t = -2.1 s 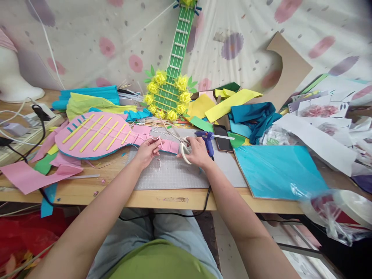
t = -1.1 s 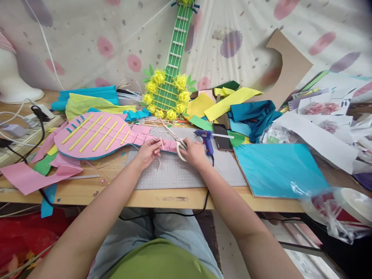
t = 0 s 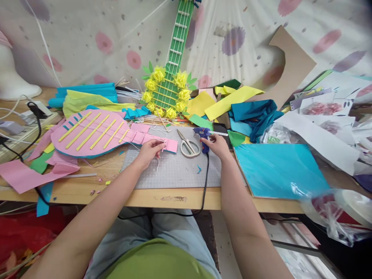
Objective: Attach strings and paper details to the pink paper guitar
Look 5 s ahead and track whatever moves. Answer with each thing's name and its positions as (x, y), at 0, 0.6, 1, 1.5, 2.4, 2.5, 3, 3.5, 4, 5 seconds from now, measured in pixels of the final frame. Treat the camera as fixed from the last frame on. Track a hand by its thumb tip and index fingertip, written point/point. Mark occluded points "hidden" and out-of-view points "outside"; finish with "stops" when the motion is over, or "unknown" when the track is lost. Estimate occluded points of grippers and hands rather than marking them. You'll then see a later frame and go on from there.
blue hot glue gun: (205, 135) (194, 136) (187, 141) stops
right hand: (202, 140)/(208, 139) (189, 140)/(189, 147) (182, 145)/(184, 148) stops

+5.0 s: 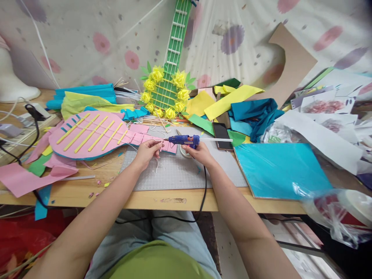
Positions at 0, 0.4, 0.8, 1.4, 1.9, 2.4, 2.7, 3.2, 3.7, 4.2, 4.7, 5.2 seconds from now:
blue hot glue gun: (187, 140) (186, 141) (185, 141) (194, 136) (201, 133) stops
thin white string: (158, 161) (157, 162) (157, 161) (157, 162) (158, 163) (157, 166) (157, 166) (158, 164) (148, 155) stops
small pink paper strip: (162, 143) (161, 144) (162, 143) (162, 144) (167, 146) (172, 145) stops
left hand: (164, 144)/(163, 144) (164, 143)/(163, 144) (164, 144)/(163, 144) (165, 143)/(164, 144) (169, 144)/(169, 143) (171, 142)/(174, 142) (172, 143)/(174, 142) (165, 144)/(167, 146) (139, 129)/(142, 131) (121, 145)/(125, 141) (133, 144)/(130, 146) (134, 146)/(135, 145)
right hand: (181, 146)/(183, 147) (180, 147)/(181, 146) (181, 147)/(181, 146) (188, 141)/(189, 144) (196, 135)/(201, 138) (172, 154)/(175, 139) (170, 152)/(170, 140) (170, 151)/(173, 140) (170, 151)/(173, 143) (170, 150)/(173, 141) stops

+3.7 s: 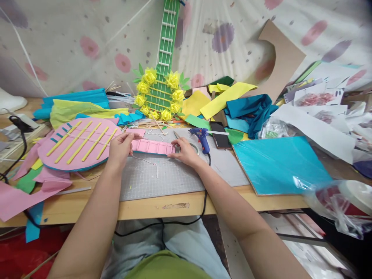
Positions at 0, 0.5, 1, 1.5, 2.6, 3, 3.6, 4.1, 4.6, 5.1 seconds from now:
thin white string: (146, 160) (141, 159) (142, 159) (144, 159) (163, 159) (163, 155) (162, 152) (163, 149) (163, 147) (167, 147)
left hand: (135, 134)/(138, 136) (117, 153)/(122, 148) (130, 150)/(127, 153) (131, 153)/(132, 151) (159, 152)/(160, 149) (165, 157)/(167, 154) (163, 149)/(164, 145) (173, 149)/(178, 145) (162, 146)/(161, 139) (169, 151)/(169, 143)

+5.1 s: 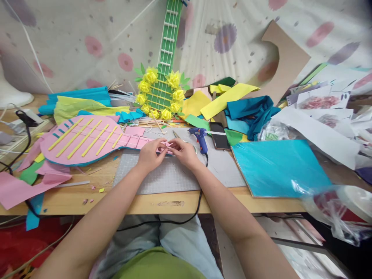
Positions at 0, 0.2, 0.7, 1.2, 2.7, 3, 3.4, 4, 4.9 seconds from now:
left hand: (166, 149)/(167, 142) (163, 149)/(164, 139) (168, 152)/(168, 140) (170, 151)/(171, 136) (169, 154)/(172, 140) (168, 154)/(171, 140) (168, 153)/(172, 138) (161, 149)/(160, 145) (166, 150)/(165, 148)
right hand: (168, 149)/(167, 145) (171, 149)/(169, 149) (172, 152)/(170, 153) (174, 151)/(172, 151) (178, 151)/(174, 145) (179, 151)/(174, 145) (178, 151)/(173, 145) (177, 150)/(173, 146) (177, 147)/(173, 143)

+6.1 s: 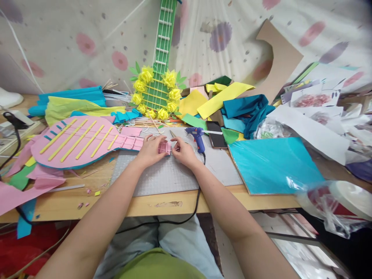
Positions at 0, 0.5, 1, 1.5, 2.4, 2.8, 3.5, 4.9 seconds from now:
left hand: (167, 152)/(167, 138) (167, 153)/(170, 138) (167, 153)/(170, 137) (167, 154)/(169, 136) (168, 153)/(168, 134) (168, 153)/(168, 134) (168, 153)/(167, 134) (160, 146)/(161, 142)
right hand: (173, 150)/(170, 142) (174, 150)/(171, 141) (174, 150)/(171, 141) (174, 149)/(172, 139) (173, 143)/(173, 137) (175, 142)/(175, 136) (167, 145)/(165, 136) (167, 144)/(167, 138)

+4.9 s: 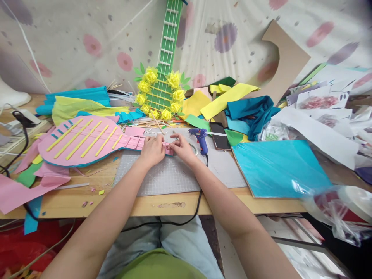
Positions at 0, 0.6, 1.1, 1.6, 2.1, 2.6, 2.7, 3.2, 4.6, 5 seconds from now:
left hand: (163, 147)/(164, 142) (170, 148)/(168, 142) (169, 144)/(170, 141) (168, 144)/(167, 145) (168, 146)/(167, 147) (166, 149)/(166, 150) stops
right hand: (170, 145)/(170, 138) (171, 145)/(169, 138) (171, 144)/(169, 137) (171, 142)/(167, 140) (171, 144)/(168, 141) (172, 149)/(168, 143) (172, 149)/(168, 147) stops

